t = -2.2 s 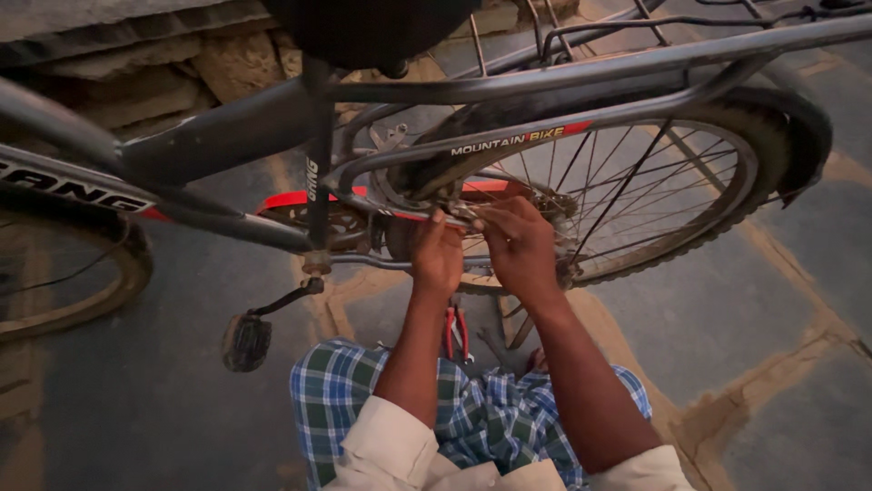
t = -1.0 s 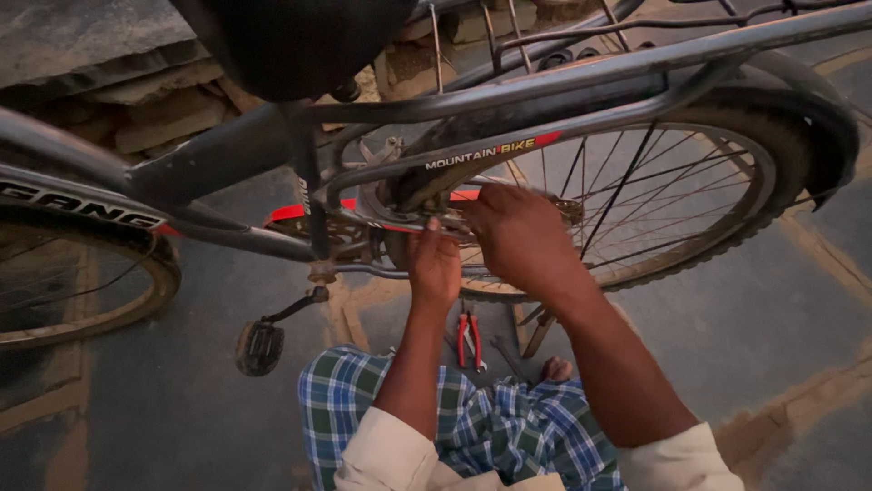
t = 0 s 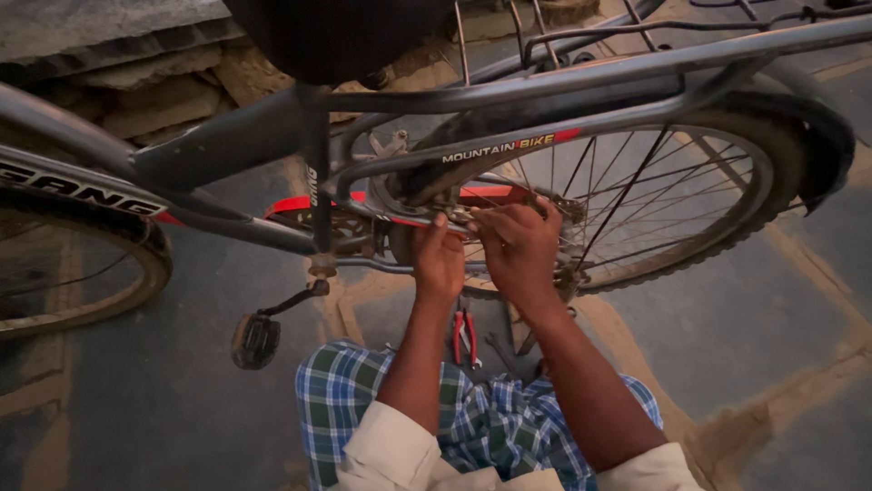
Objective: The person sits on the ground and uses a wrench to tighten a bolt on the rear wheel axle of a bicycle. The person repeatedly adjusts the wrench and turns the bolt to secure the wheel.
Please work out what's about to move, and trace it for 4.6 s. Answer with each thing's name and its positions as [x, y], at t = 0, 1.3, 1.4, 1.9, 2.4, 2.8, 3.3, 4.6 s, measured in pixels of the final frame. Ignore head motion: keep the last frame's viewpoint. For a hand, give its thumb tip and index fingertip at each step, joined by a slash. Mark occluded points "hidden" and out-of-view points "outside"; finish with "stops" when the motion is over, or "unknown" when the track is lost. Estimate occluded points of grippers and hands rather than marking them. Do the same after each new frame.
small silver wrench: [471, 221] [476, 242] [471, 243] [473, 257] [448, 264] [450, 269] [463, 253] [470, 244]
left hand: [442, 219]/[442, 201] [427, 226]/[439, 215] [427, 227]/[440, 216] [414, 234]/[446, 233] [409, 232]/[438, 206] [412, 236]/[447, 215] [427, 229]/[442, 219] [431, 232]/[448, 232]
right hand: [475, 224]/[476, 215] [485, 225]/[459, 193] [471, 224]/[451, 192] [466, 226]/[461, 215] [452, 240]/[444, 210] [448, 243]/[441, 220] [457, 222]/[452, 194] [466, 225]/[451, 195]

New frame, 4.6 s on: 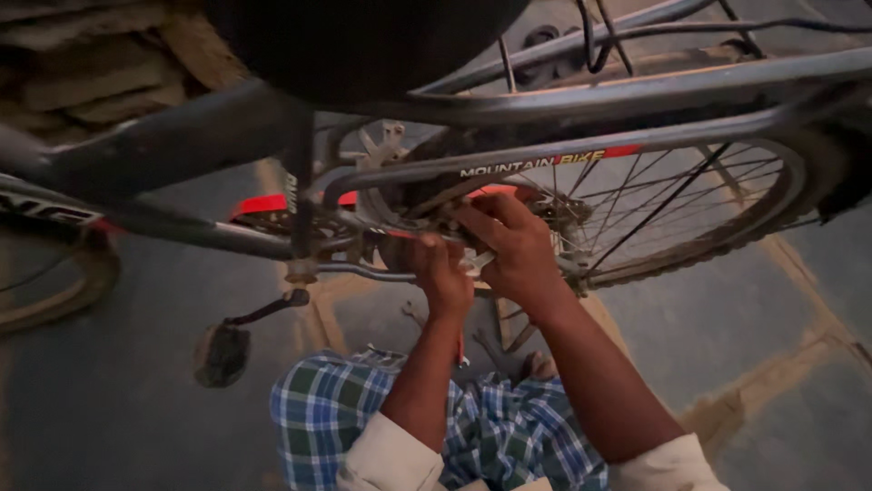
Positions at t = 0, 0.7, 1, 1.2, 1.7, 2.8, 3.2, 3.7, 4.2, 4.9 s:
small silver wrench: [478, 262] [471, 270] [568, 241] [538, 248] [485, 242] [464, 225] [486, 233] [486, 219] [466, 215] [469, 218]
left hand: [425, 238]/[442, 236] [433, 235]/[449, 237] [439, 226]/[457, 217] [442, 223]/[462, 212] [432, 227]/[446, 213] [424, 230]/[444, 248] [427, 224]/[444, 237] [433, 227]/[449, 247] [422, 232]/[460, 240] [425, 225]/[461, 234]
right hand: [473, 239]/[460, 208] [473, 242]/[460, 212] [536, 210]/[538, 187] [511, 245]/[528, 217] [498, 253]/[499, 246] [495, 234]/[474, 217] [499, 236]/[500, 224] [508, 230]/[489, 215] [501, 237]/[477, 215] [481, 242]/[476, 227]

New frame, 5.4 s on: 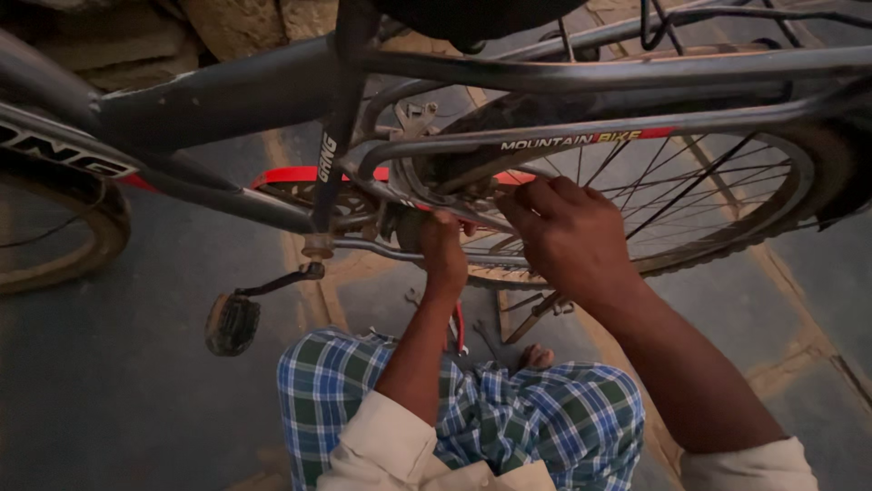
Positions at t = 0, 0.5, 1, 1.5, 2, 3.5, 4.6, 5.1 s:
left hand: [444, 213]/[465, 232] [438, 218]/[476, 222] [449, 208]/[469, 231] [456, 203]/[471, 215] [463, 200]/[470, 223] [446, 210]/[462, 224] [451, 202]/[467, 223] [451, 201]/[470, 224]
right hand: [532, 219]/[505, 197] [534, 217]/[499, 192] [512, 211]/[504, 191] [544, 221]/[520, 200] [523, 212]/[506, 190] [524, 207]/[514, 190] [520, 206]/[502, 192] [509, 196]/[494, 182]

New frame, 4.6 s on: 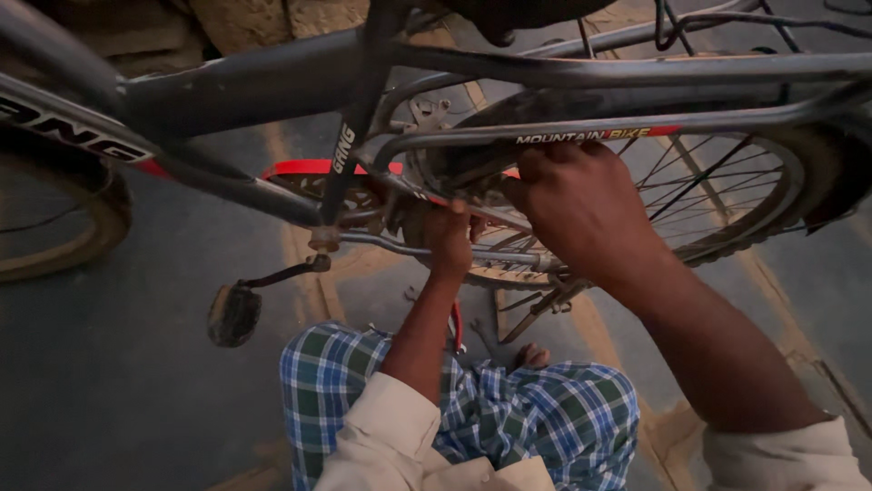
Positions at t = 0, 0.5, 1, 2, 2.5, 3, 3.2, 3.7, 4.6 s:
small silver wrench: hidden hidden [504, 191] [519, 194] [500, 195] [503, 193] [513, 198] [518, 203] [527, 190]
right hand: [532, 204]/[515, 191] [520, 196]/[507, 182] [520, 198]/[514, 187] [545, 209]/[527, 191] [530, 208]/[516, 198] [532, 208]/[520, 198] [526, 206]/[524, 202] [534, 215]/[528, 204] [555, 201]/[546, 190]

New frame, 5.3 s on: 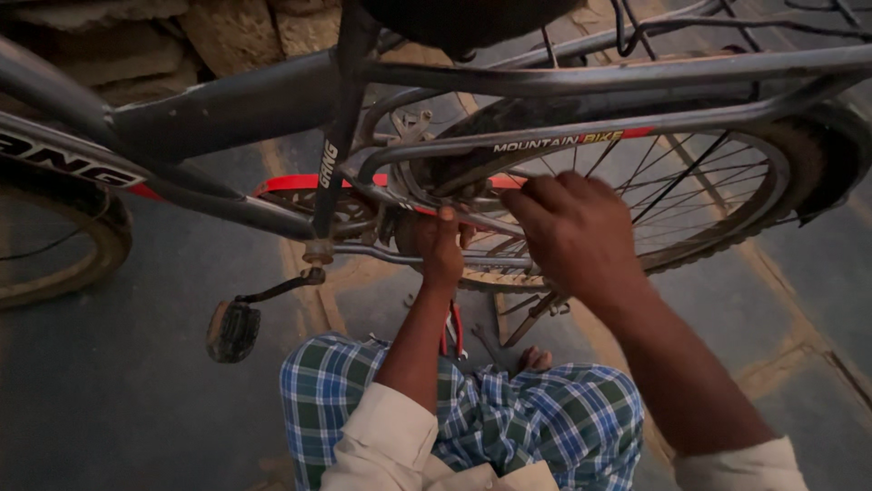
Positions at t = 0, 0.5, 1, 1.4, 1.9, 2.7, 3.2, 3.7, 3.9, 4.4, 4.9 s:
small silver wrench: [496, 195] hidden hidden hidden [493, 195] [495, 199] [528, 206] [503, 197] [492, 193] [480, 197] [474, 196]
right hand: [530, 212]/[508, 190] [520, 212]/[501, 190] [482, 223]/[482, 213] [499, 206]/[479, 185] [515, 202]/[506, 189] [512, 206]/[507, 194] [544, 212]/[540, 196] [533, 208]/[512, 191] [526, 206]/[503, 186] [514, 212]/[498, 192] [509, 208]/[500, 191]

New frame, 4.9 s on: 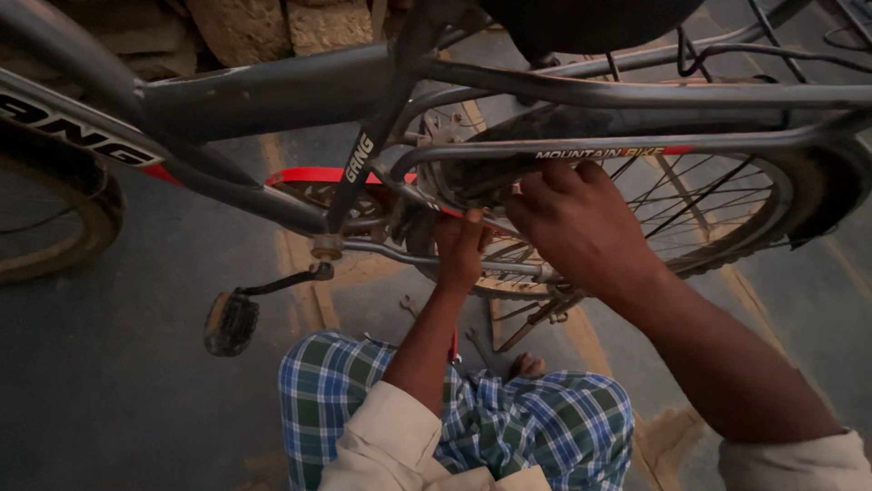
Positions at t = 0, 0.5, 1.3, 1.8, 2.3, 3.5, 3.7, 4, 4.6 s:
small silver wrench: [501, 205] [520, 206] [534, 215] [549, 211] [525, 204] [511, 205] [515, 205] [520, 206] [527, 212]
right hand: [536, 219]/[528, 201] [549, 218]/[535, 206] [538, 221]/[539, 222] [571, 216]/[572, 213] [561, 217]/[544, 201] [547, 218]/[528, 199] [547, 221]/[531, 205] [551, 217]/[533, 207] [543, 220]/[538, 213]

